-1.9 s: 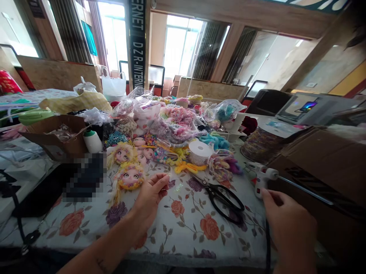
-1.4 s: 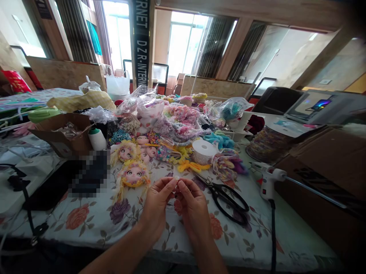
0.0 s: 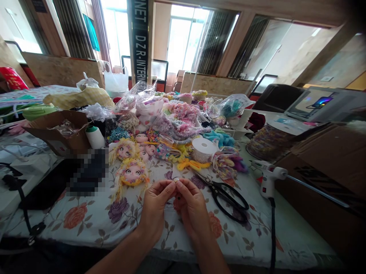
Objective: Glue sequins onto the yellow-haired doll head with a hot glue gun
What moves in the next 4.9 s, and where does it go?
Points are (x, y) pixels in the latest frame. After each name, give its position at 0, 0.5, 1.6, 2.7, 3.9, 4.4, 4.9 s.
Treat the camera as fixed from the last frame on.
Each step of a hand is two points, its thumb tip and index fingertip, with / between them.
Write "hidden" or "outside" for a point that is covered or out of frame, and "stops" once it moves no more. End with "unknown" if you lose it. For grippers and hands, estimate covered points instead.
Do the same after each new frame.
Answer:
yellow-haired doll head: (133, 174) (133, 174) (143, 171) (150, 171) stops
left hand: (175, 183)/(174, 183) (122, 164)/(120, 161) (144, 174)/(138, 162) (145, 175)/(143, 167) (145, 177)/(142, 168) stops
right hand: (177, 181)/(178, 182) (176, 175)/(177, 177) (155, 176)/(155, 178) (151, 176)/(153, 181) (150, 177)/(151, 181) (151, 177)/(151, 182) (149, 178)/(150, 184)

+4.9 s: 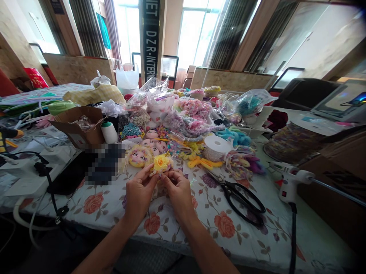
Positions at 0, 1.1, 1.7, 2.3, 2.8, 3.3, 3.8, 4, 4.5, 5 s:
yellow-haired doll head: (162, 166) (161, 166) (162, 167) (161, 167) (161, 167) (160, 166) (159, 166) (160, 168) (155, 169) (165, 171)
left hand: (159, 173)/(154, 164) (158, 172)/(154, 164) (158, 172)/(154, 164) (159, 172)/(155, 166) (159, 173)/(154, 166) (157, 169)/(152, 164) (161, 173)/(150, 159) (159, 171)/(147, 158) (149, 171)/(142, 157) (158, 182)/(149, 159)
right hand: (162, 173)/(162, 179) (162, 172)/(161, 177) (161, 174)/(161, 178) (161, 174)/(161, 180) (160, 174)/(161, 180) (163, 171)/(161, 175) (165, 172)/(163, 173) (176, 170)/(176, 166) (169, 171)/(174, 159) (173, 174)/(179, 160)

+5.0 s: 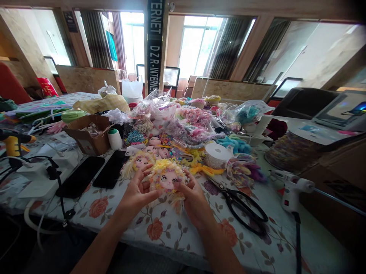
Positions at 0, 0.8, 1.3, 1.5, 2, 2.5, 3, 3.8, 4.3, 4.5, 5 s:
yellow-haired doll head: (168, 177) (171, 178) (153, 179) (151, 179) (144, 171) stops
left hand: (161, 187)/(153, 165) (151, 175)/(152, 173) (147, 181)/(142, 165) (149, 183)/(140, 164) (144, 174)/(135, 160) (139, 176)/(128, 162) (169, 176)/(170, 178) (190, 191)/(192, 193) (187, 184)/(186, 184) (189, 184)/(186, 185) (182, 189)/(183, 190)
right hand: (176, 180)/(181, 167) (178, 179)/(183, 168) (161, 179)/(167, 169) (157, 179)/(165, 168) (167, 187)/(173, 176) (183, 202)/(181, 198) (211, 185)/(210, 185) (200, 192)/(197, 194) (200, 187)/(196, 189) (195, 193)/(190, 194) (200, 189)/(197, 191)

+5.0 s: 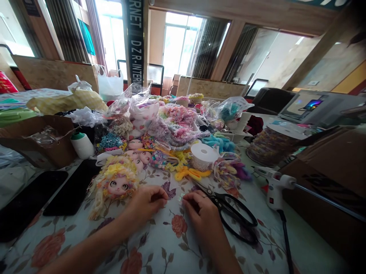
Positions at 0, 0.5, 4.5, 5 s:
left hand: (165, 201)/(167, 202) (165, 194)/(169, 198) (165, 183)/(161, 187) (168, 185)/(163, 190)

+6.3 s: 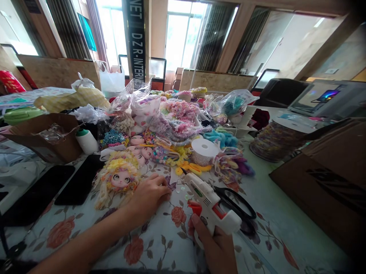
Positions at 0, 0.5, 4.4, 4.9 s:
white hot glue gun: (209, 204) (208, 205) hidden (290, 203)
left hand: (170, 193)/(174, 197) (166, 193)/(165, 197) (161, 177)/(159, 182) (163, 181)/(160, 186)

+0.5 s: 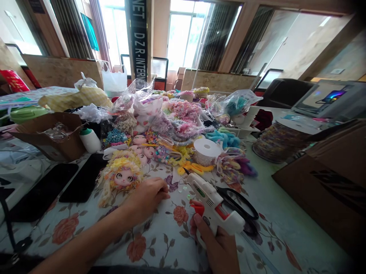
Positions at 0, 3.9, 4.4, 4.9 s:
white hot glue gun: (212, 204) hidden (294, 204) (291, 192)
left hand: (168, 192)/(167, 196) (164, 176)/(162, 181) (166, 180)/(163, 184) (164, 178)/(161, 180)

